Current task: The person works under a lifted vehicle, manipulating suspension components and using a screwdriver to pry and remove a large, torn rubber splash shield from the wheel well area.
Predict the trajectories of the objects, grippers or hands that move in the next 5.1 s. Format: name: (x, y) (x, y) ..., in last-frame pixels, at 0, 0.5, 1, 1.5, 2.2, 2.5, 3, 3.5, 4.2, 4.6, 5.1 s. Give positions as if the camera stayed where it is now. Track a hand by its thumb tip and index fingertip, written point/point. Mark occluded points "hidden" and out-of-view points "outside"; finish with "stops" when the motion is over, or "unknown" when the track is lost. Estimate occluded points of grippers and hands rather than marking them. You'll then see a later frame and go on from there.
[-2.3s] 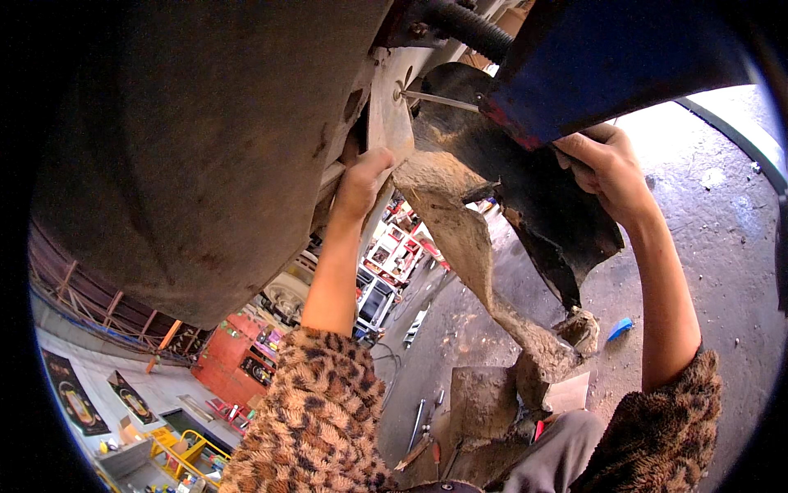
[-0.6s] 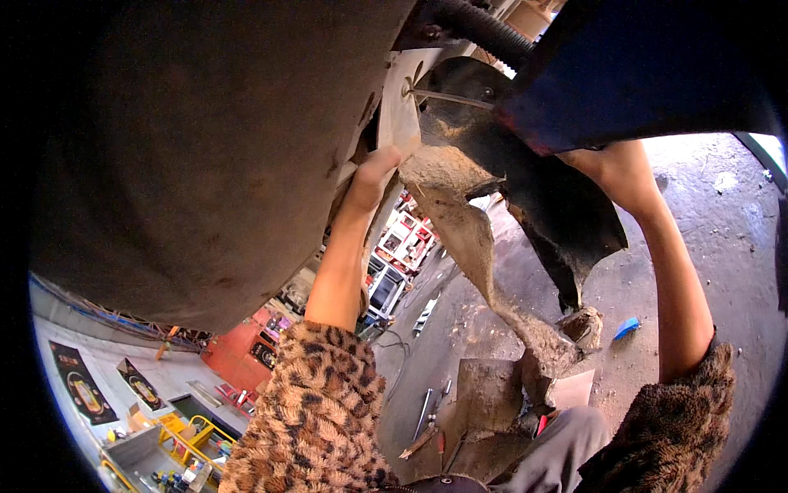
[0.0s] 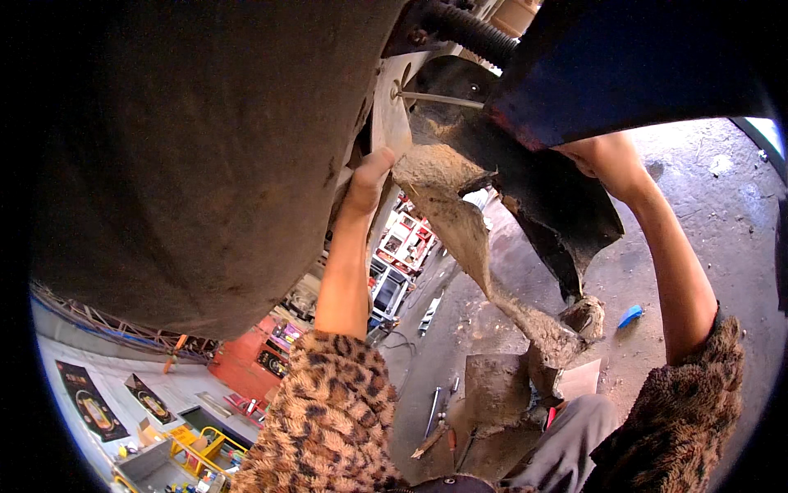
green-handled screwdriver: (478, 105) (476, 105) (472, 102) (458, 101) (467, 108) (470, 102) (459, 103) (472, 110) (510, 132) (516, 153) (518, 164)
torn muddy black splash shield: (495, 187) (496, 186) (498, 187) (492, 186) (491, 186) (494, 188) (495, 189) (500, 200) (513, 205) (494, 217) (484, 213)
left hand: (394, 149)/(405, 158) (393, 148)/(398, 156) (389, 153)/(397, 155) (396, 144)/(384, 120) (389, 115)/(382, 139) (395, 115)/(389, 139) (391, 116)/(387, 130) (413, 142)/(391, 120) (376, 159)/(421, 147) (350, 162)/(370, 156) (353, 168)/(368, 154)
right hand: (548, 138)/(548, 126) (546, 142)/(551, 115) (551, 128)/(548, 131) (533, 138)/(530, 116) (532, 141)/(528, 116) (538, 132)/(538, 111) (532, 126)/(538, 114) (521, 139)/(534, 121) (530, 151)/(542, 133) (533, 174)/(550, 166) (539, 191)/(555, 179)

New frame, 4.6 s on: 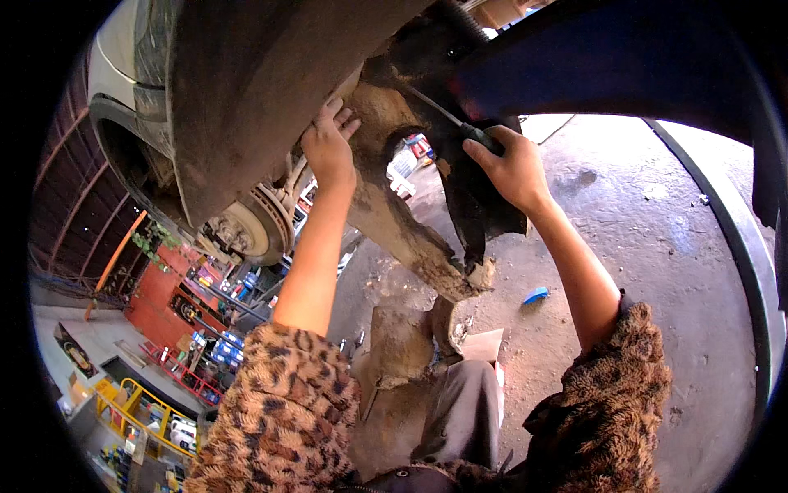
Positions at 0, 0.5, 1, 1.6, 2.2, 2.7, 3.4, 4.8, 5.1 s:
green-handled screwdriver: (461, 124) (461, 133) (456, 110) (435, 102) (451, 101) (440, 106) (438, 111) (435, 95) (429, 93)
torn muddy black splash shield: (428, 173) (421, 167) (432, 161) (430, 155) (440, 157) (428, 168) (423, 171) (426, 167) (419, 169)
left hand: (318, 100)/(333, 100) (320, 106)/(331, 97) (304, 103)/(314, 98) (295, 93)/(285, 100) (299, 87)/(306, 93) (306, 90)/(308, 95) (303, 90)/(306, 92) (313, 88)/(314, 92) (310, 93)/(306, 93)
right hand: (471, 144)/(486, 141) (473, 157)/(489, 152) (479, 140)/(480, 129) (453, 132)/(460, 129) (470, 130)/(476, 126) (453, 140)/(467, 122) (453, 143)/(459, 124) (445, 117)/(463, 122) (438, 113)/(450, 116)

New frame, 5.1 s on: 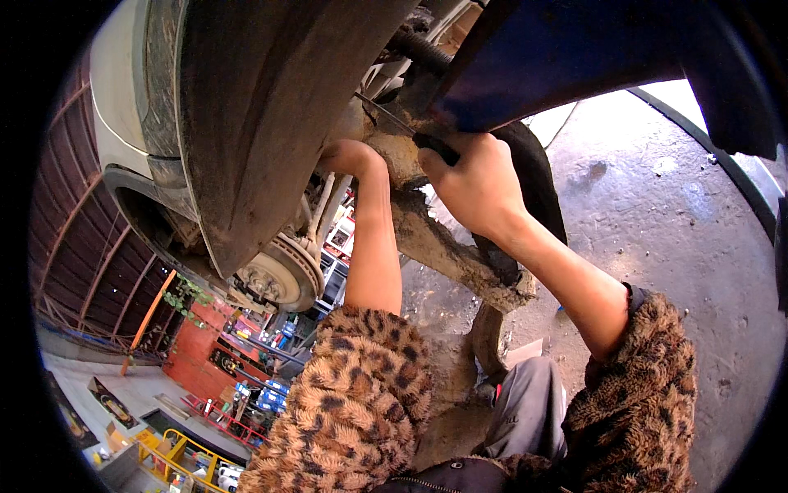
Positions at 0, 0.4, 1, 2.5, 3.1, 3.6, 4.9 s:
green-handled screwdriver: (416, 136) (414, 134) (429, 140) (432, 124) (438, 134) (438, 128) (448, 131)
torn muddy black splash shield: (431, 200) (423, 203) (433, 181) (437, 175) (442, 178) (454, 180) (461, 181)
left hand: (319, 147)/(315, 147) (316, 148)/(313, 149) (307, 145)/(309, 148) (316, 135)/(312, 137) (309, 138)/(311, 140) (322, 129)/(318, 144) (323, 132)/(322, 143)
right hand: (426, 152)/(439, 151) (434, 166)/(448, 148) (446, 162)/(439, 161) (448, 152)/(462, 149) (462, 165)/(471, 143) (457, 158)/(468, 151) (483, 147)/(470, 143)

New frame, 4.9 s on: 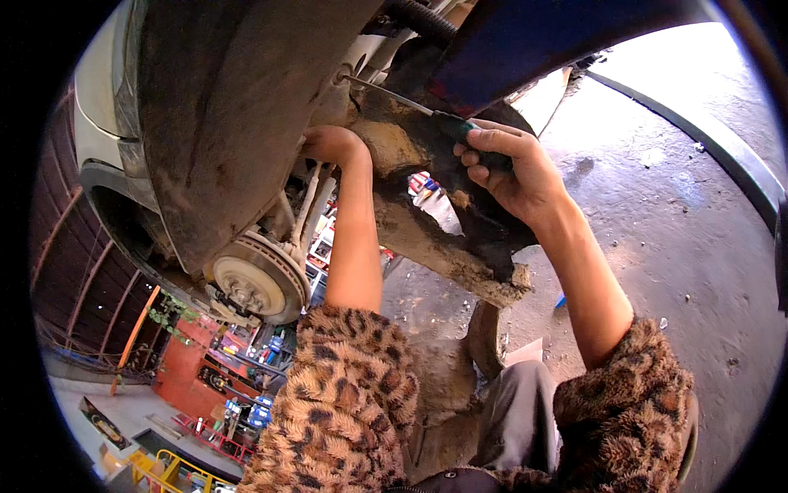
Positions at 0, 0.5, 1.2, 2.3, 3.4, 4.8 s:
green-handled screwdriver: (435, 115) (419, 124) (413, 114) (406, 109) (413, 110) (436, 110)
torn muddy black splash shield: (445, 176) (425, 178) (423, 179) (411, 186) (427, 179) (443, 174)
right hand: (474, 129)/(459, 127) (447, 158)/(448, 132) (425, 140)/(438, 150) (439, 155)/(447, 127) (430, 132)/(442, 140) (473, 129)/(458, 125)

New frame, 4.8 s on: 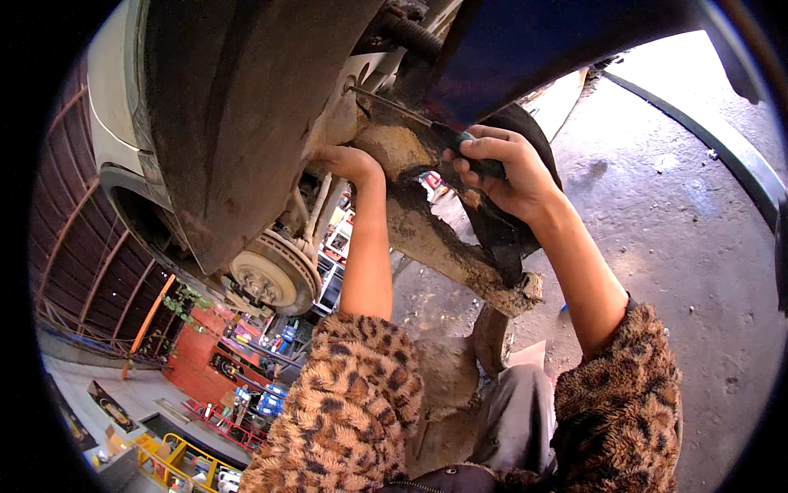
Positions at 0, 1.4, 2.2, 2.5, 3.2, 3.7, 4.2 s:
green-handled screwdriver: (432, 124) (439, 132) (433, 133) (433, 124) (476, 140) (454, 139) (446, 145)
torn muddy black splash shield: (448, 179) (445, 195) (440, 194) (438, 193) (471, 193) (448, 194) (443, 197)
left hand: (306, 149)/(306, 148) (326, 123)/(316, 110) (327, 111)/(311, 116) (328, 110)/(313, 112) (354, 110)/(345, 95) (331, 113)/(321, 101) (326, 115)/(325, 111)
right hand: (467, 142)/(453, 138) (462, 155)/(461, 164) (455, 153)/(462, 161) (463, 147)/(473, 133) (498, 160)/(489, 151) (472, 157)/(465, 147) (466, 167)/(464, 155)

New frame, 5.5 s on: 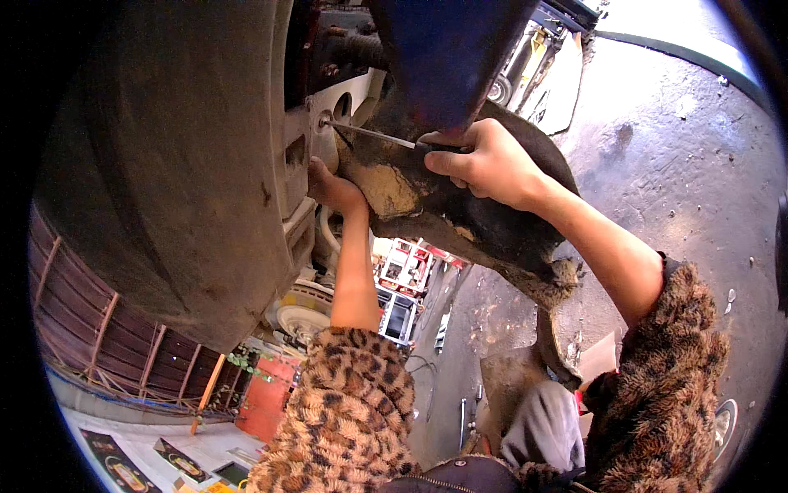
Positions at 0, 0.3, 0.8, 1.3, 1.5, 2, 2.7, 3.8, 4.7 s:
green-handled screwdriver: (412, 145) (418, 146) (425, 135) (418, 140) (411, 139) (425, 150) (419, 149) (422, 141) (421, 135)
right hand: (432, 160)/(432, 149) (440, 164)/(435, 137) (454, 145)/(458, 148) (437, 156)/(443, 135) (439, 162)/(442, 135) (462, 146)/(446, 145) (456, 147)/(459, 138) (472, 149)/(467, 150) (471, 139)/(467, 130)

